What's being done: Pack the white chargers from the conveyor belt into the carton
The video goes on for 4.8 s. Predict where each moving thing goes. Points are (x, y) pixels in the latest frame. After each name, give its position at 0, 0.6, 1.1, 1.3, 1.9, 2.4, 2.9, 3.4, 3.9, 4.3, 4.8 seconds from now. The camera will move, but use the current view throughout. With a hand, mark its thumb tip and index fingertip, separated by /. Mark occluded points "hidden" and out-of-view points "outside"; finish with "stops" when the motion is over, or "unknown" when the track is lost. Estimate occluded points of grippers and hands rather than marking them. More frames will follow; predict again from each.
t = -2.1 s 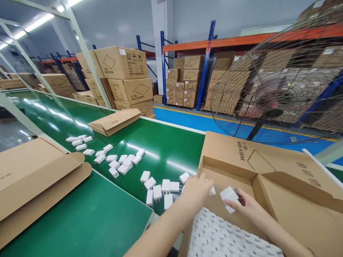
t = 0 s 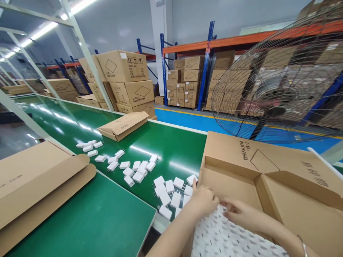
bunch of white chargers: hidden hidden (171, 207) (175, 212) (166, 208) (180, 214) (185, 229) (204, 223) (243, 215) hidden hidden
bunch of white chargers: hidden (190, 181) (181, 171) (178, 179) (179, 181) (201, 201) (206, 226) (226, 204) (251, 217) hidden hidden
left hand: (215, 195)/(216, 202) (164, 217)/(171, 214) (170, 215)/(171, 198) (174, 219)/(174, 206) (183, 222)/(182, 221) (185, 222)/(186, 205) (188, 240)/(186, 219) (200, 230)/(199, 201) (241, 225)/(241, 215) (187, 196)/(193, 194) (159, 207)/(163, 204)
right hand: (227, 212)/(217, 203) (191, 182)/(189, 181) (181, 177)/(179, 170) (180, 180)/(178, 176) (178, 183)/(181, 180) (197, 210)/(192, 196) (201, 231)/(195, 212) (224, 214)/(216, 199) (253, 226)/(242, 215) (236, 197)/(232, 199) (185, 188)/(186, 184)

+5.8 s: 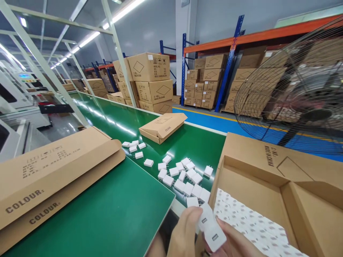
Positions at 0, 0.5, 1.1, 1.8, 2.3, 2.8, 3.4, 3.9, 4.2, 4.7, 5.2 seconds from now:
bunch of white chargers: (211, 228) (272, 203) hidden hidden hidden hidden hidden hidden hidden hidden hidden
bunch of white chargers: hidden hidden (194, 201) (182, 187) (179, 186) (189, 189) (209, 207) (231, 178) (235, 194) hidden hidden
bunch of white chargers: hidden hidden hidden (205, 169) (202, 170) (218, 186) (231, 216) (246, 178) (244, 195) hidden hidden
left hand: (211, 243)/(199, 211) (190, 218)/(195, 203) (193, 207)/(193, 200) (184, 190)/(184, 182) (186, 198)/(188, 190) (184, 194)/(186, 187) (219, 220)/(215, 200) (231, 185)/(231, 173) (232, 195)/(236, 191) (189, 167)/(190, 163) (191, 165)/(189, 161)
right hand: (215, 217)/(200, 218) (268, 213)/(268, 202) (237, 182)/(233, 181) (209, 174)/(203, 168) (204, 184)/(197, 176) (213, 173)/(211, 173) (218, 197)/(216, 211) (243, 176)/(240, 171) (236, 195)/(230, 187) (219, 163)/(215, 161) (212, 161)/(212, 158)

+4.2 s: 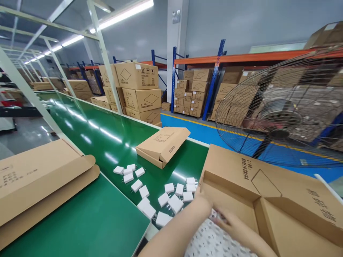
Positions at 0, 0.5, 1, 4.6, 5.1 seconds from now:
small flat cardboard box: (163, 146) (163, 146) (163, 146) (170, 145) (177, 147)
white charger: (191, 181) (191, 181) (192, 173) hidden hidden
left hand: (210, 215)/(214, 210) (170, 185)/(172, 179) (172, 181)/(171, 177) (154, 160)/(153, 147) (144, 157)/(147, 145)
right hand: (213, 216)/(209, 206) (200, 180)/(196, 177) (193, 177)/(194, 173) unknown

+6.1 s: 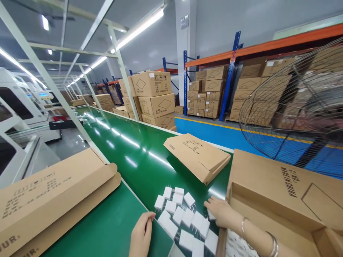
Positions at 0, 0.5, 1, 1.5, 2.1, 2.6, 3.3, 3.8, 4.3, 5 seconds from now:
bunch of white chargers: (211, 213) (208, 183) (194, 197) (196, 200) (198, 205) outside outside hidden hidden hidden
bunch of white chargers: hidden hidden hidden hidden (194, 199) (194, 199) (194, 199) (205, 205) (197, 206) outside
right hand: (222, 220)/(208, 210) (202, 182)/(204, 183) (192, 201)/(198, 196) (195, 202)/(198, 198) (197, 213)/(194, 200) outside outside (214, 208)/(208, 197) (197, 199)/(200, 196) (208, 230)/(197, 221)

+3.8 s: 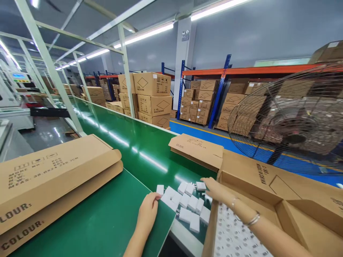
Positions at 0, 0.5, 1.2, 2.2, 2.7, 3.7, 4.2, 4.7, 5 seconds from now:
bunch of white chargers: (201, 186) (193, 189) (210, 202) (222, 195) hidden hidden hidden hidden hidden
bunch of white chargers: hidden hidden hidden (195, 191) (197, 193) (171, 188) (169, 191) (176, 185) (177, 176)
right hand: (207, 190)/(202, 182) (192, 185)/(194, 182) (209, 192)/(199, 189) (226, 191)/(222, 183) (199, 190)/(196, 188) (170, 189)/(170, 185) (161, 187)/(162, 183) (169, 180)/(171, 177) (173, 173)/(177, 177)

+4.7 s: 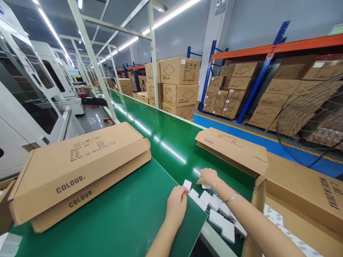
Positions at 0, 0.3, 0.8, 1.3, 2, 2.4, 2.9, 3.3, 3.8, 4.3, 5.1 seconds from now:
bunch of white chargers: (204, 183) (208, 175) (263, 245) (298, 230) hidden hidden hidden hidden hidden hidden hidden
white charger: hidden hidden hidden hidden (187, 187) (196, 181) (197, 190) (216, 198) (217, 200) (219, 194) (274, 245)
white charger: hidden hidden hidden hidden hidden hidden hidden hidden hidden (227, 206) (297, 255)
left hand: (183, 194)/(190, 195) (183, 193)/(190, 195) (184, 194)/(190, 196) (185, 194)/(190, 197) (184, 195)/(191, 196) (184, 193)/(190, 195) (185, 192)/(190, 196) (185, 192)/(190, 195) (187, 192)/(190, 195) (187, 193)/(190, 196) (264, 248)/(277, 230)
right hand: (196, 176)/(198, 172) (203, 170)/(207, 175) (262, 226)/(246, 226) (296, 224)/(298, 230) (188, 196)/(182, 183) (191, 180)/(196, 179) (193, 184)/(199, 185) (216, 200)/(211, 191) (220, 207)/(210, 191) (221, 203)/(219, 192) outside/(278, 233)

